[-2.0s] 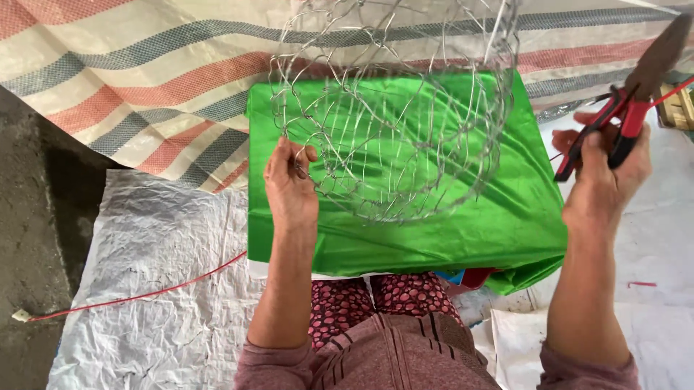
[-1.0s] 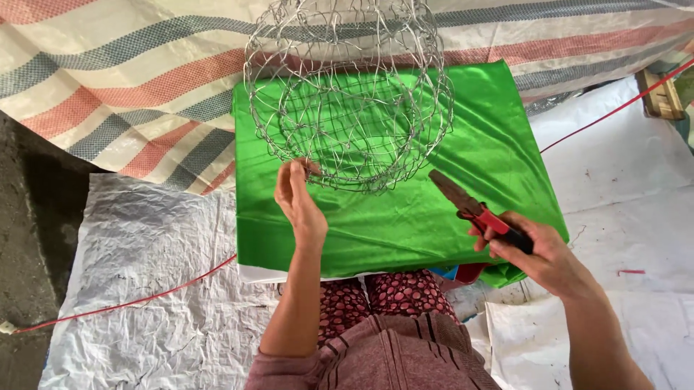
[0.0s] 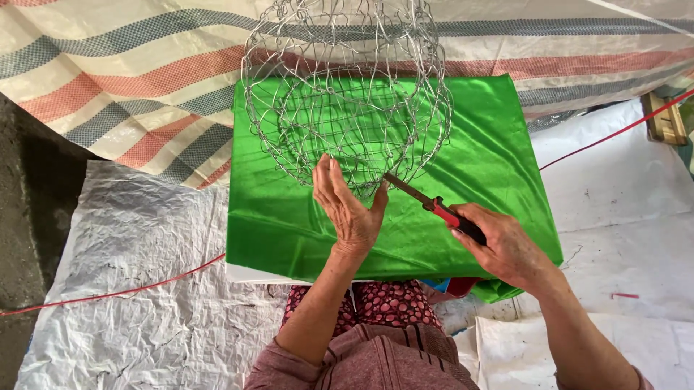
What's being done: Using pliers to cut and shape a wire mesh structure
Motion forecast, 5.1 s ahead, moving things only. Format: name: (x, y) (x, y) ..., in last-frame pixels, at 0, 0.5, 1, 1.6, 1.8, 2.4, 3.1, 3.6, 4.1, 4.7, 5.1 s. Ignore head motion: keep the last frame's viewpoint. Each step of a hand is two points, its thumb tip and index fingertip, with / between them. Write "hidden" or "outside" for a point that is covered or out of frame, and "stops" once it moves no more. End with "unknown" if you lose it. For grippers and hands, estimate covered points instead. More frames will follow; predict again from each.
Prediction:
wire mesh basket: (347, 89) (345, 92) (344, 83) (343, 77) (343, 77) (349, 75) stops
red and black pliers: (436, 207) (451, 197) (429, 188) (427, 189) (432, 186) (436, 176) (437, 168) (434, 166) (442, 152) (428, 165) (436, 168)
left hand: (384, 182)/(334, 161) (372, 181)/(329, 162) (373, 182)/(330, 161) (373, 182)/(328, 160) (374, 184)/(327, 160) (374, 184)/(329, 162) (375, 186)/(332, 163) (375, 184)/(332, 163) (370, 186)/(329, 165) (375, 185)/(330, 165) (381, 188)/(328, 167)
right hand: (452, 236)/(449, 218) (464, 232)/(464, 214) (442, 222)/(443, 197) (447, 228)/(444, 199) (443, 222)/(444, 202) (442, 203)/(446, 197) (451, 202)/(453, 190) (449, 198)/(449, 166) (469, 183)/(455, 151) (449, 201)/(439, 163) (451, 205)/(444, 169)

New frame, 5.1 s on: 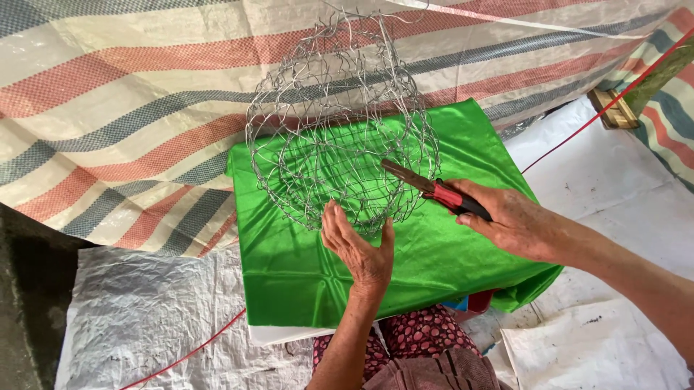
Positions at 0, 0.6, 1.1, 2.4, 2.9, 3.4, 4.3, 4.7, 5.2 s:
red and black pliers: (436, 191) (436, 198) (431, 200) (441, 190) (441, 177) (428, 177) (453, 193) (454, 186) (442, 181)
left hand: (388, 218)/(337, 209) (366, 208)/(330, 188) (353, 174)/(348, 157) (362, 174)/(355, 164) (354, 168)/(355, 163) (353, 164)/(357, 163) (398, 197)/(391, 186) (414, 216)/(380, 183) (400, 202)/(389, 188)
right hand: (458, 221)/(443, 190) (456, 228)/(440, 192) (458, 230)/(438, 194) (465, 221)/(451, 183) (463, 207)/(447, 171) (449, 208)/(433, 173) (477, 227)/(457, 193) (477, 217)/(457, 190) (474, 211)/(456, 181)

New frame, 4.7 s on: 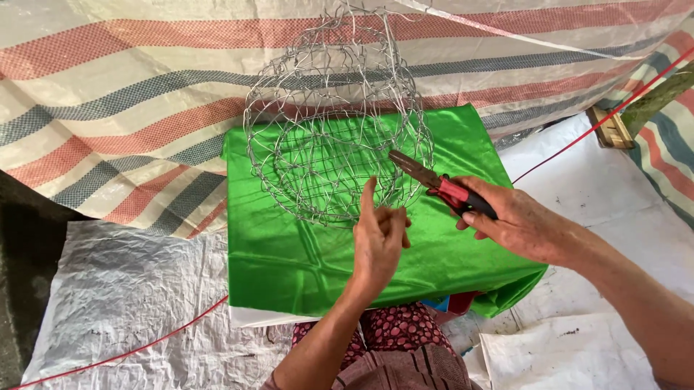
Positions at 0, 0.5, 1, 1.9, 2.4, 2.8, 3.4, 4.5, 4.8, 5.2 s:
red and black pliers: (442, 186) (432, 180) (429, 169) (428, 166) (421, 168) (420, 174) (418, 167) (422, 186) stops
left hand: (401, 212)/(372, 178) (390, 199)/(381, 184) (376, 201)/(378, 195) (383, 188)/(380, 195) (382, 189)/(379, 196) (382, 189)/(379, 195) (382, 189)/(378, 197) (360, 147)/(355, 125) (361, 144)/(353, 144) (356, 143)/(354, 145)
right hand: (462, 218)/(446, 191) (460, 212)/(445, 182) (487, 187)/(443, 159) (474, 190)/(450, 162) (480, 185)/(455, 177) (479, 191)/(453, 183) (467, 178)/(438, 154) (467, 204)/(432, 176) (457, 214)/(435, 181) (464, 196)/(431, 180)

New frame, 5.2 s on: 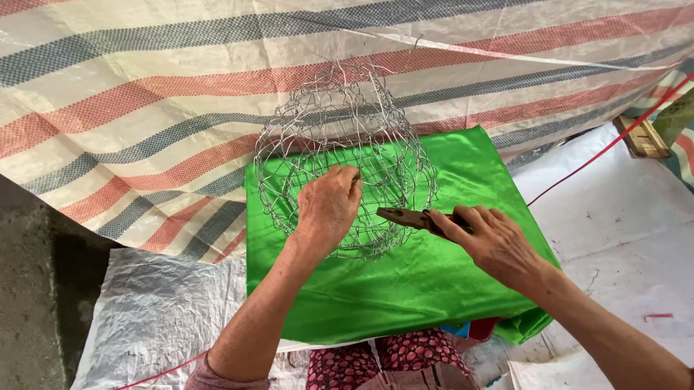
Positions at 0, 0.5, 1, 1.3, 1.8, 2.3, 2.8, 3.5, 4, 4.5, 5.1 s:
wire mesh basket: (345, 160) (342, 158) (342, 157) (342, 159) (343, 158) (343, 159) (339, 158) (332, 157) stops
red and black pliers: (427, 221) (423, 228) (442, 225) (429, 236) (422, 241) (441, 221) (421, 216) (413, 211) (413, 213) (410, 215) (414, 211)
left hand: (358, 180)/(356, 181) (357, 181)/(355, 183) (359, 181)/(358, 182) (366, 185)/(358, 180) (387, 195)/(355, 180) (373, 200)/(355, 179) (369, 199)/(356, 174) (363, 193)/(348, 162) (358, 195)/(346, 159) (358, 193)/(345, 156) (374, 243)/(358, 216)
right hand: (467, 228)/(432, 213) (441, 254)/(424, 215) (462, 255)/(447, 215) (449, 265)/(435, 226) (443, 268)/(432, 229) (460, 253)/(449, 212) (441, 246)/(429, 206) (439, 242)/(420, 202) (441, 243)/(419, 205) (434, 241)/(415, 205) (442, 240)/(418, 202)

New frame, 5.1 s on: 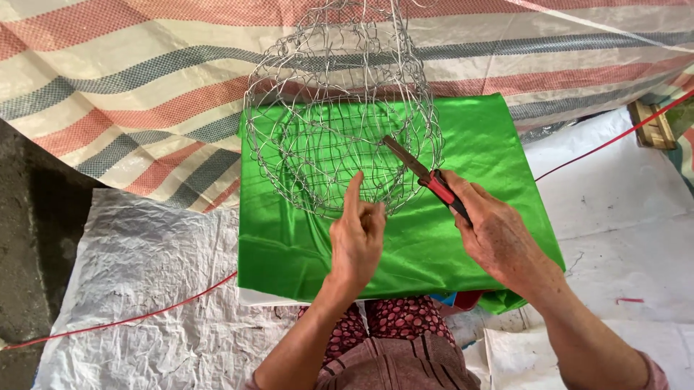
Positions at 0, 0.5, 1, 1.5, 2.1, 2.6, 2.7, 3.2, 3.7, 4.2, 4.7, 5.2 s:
wire mesh basket: (343, 110) (342, 110) (334, 113) stops
red and black pliers: (428, 179) (434, 179) (442, 190) (434, 183) (435, 195) (433, 190) (430, 188) (429, 176) (420, 166) (429, 174) (425, 173) (426, 188)
left hand: (380, 209)/(366, 178) (383, 204)/(378, 182) (373, 192)/(384, 191) (370, 193)/(384, 191) (372, 194)/(385, 190) (370, 197)/(382, 190) (369, 197)/(382, 191) (370, 198)/(381, 192) (372, 199)/(383, 194) (372, 197)/(383, 190) stops
right hand: (454, 212)/(434, 169) (463, 211)/(442, 170) (466, 225)/(457, 195) (446, 222)/(440, 189) (450, 226)/(442, 201) (456, 225)/(455, 199) (454, 220)/(453, 200) (476, 205)/(467, 187) (497, 184)/(453, 175) (475, 206)/(469, 186) (496, 202)/(456, 185) (475, 213)/(466, 198)

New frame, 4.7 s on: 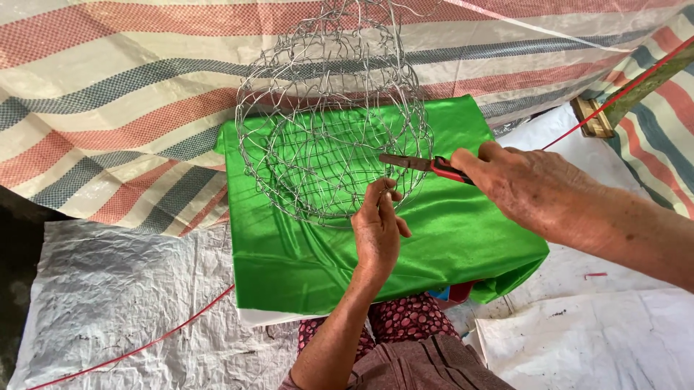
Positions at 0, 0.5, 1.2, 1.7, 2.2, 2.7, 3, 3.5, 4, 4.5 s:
red and black pliers: (436, 166) (437, 180) (434, 174) (437, 181) (432, 188) (432, 182) (434, 184) (431, 184) (425, 187) (439, 194)
left hand: (383, 194)/(395, 187) (383, 192)/(393, 183) (385, 192)/(394, 183) (379, 214)/(376, 192) (392, 198)/(402, 195) (388, 193)/(398, 208) (388, 193)/(397, 208) (384, 193)/(395, 189) (372, 207)/(383, 205) (374, 218)/(351, 202)
right hand: (508, 187)/(468, 174) (488, 199)/(478, 186) (501, 186)/(447, 158) (489, 202)/(455, 170) (508, 211)/(453, 179) (488, 186)/(461, 166) (463, 173)/(461, 163) (492, 202)/(453, 177) (486, 202)/(445, 173) (472, 226)/(452, 184)

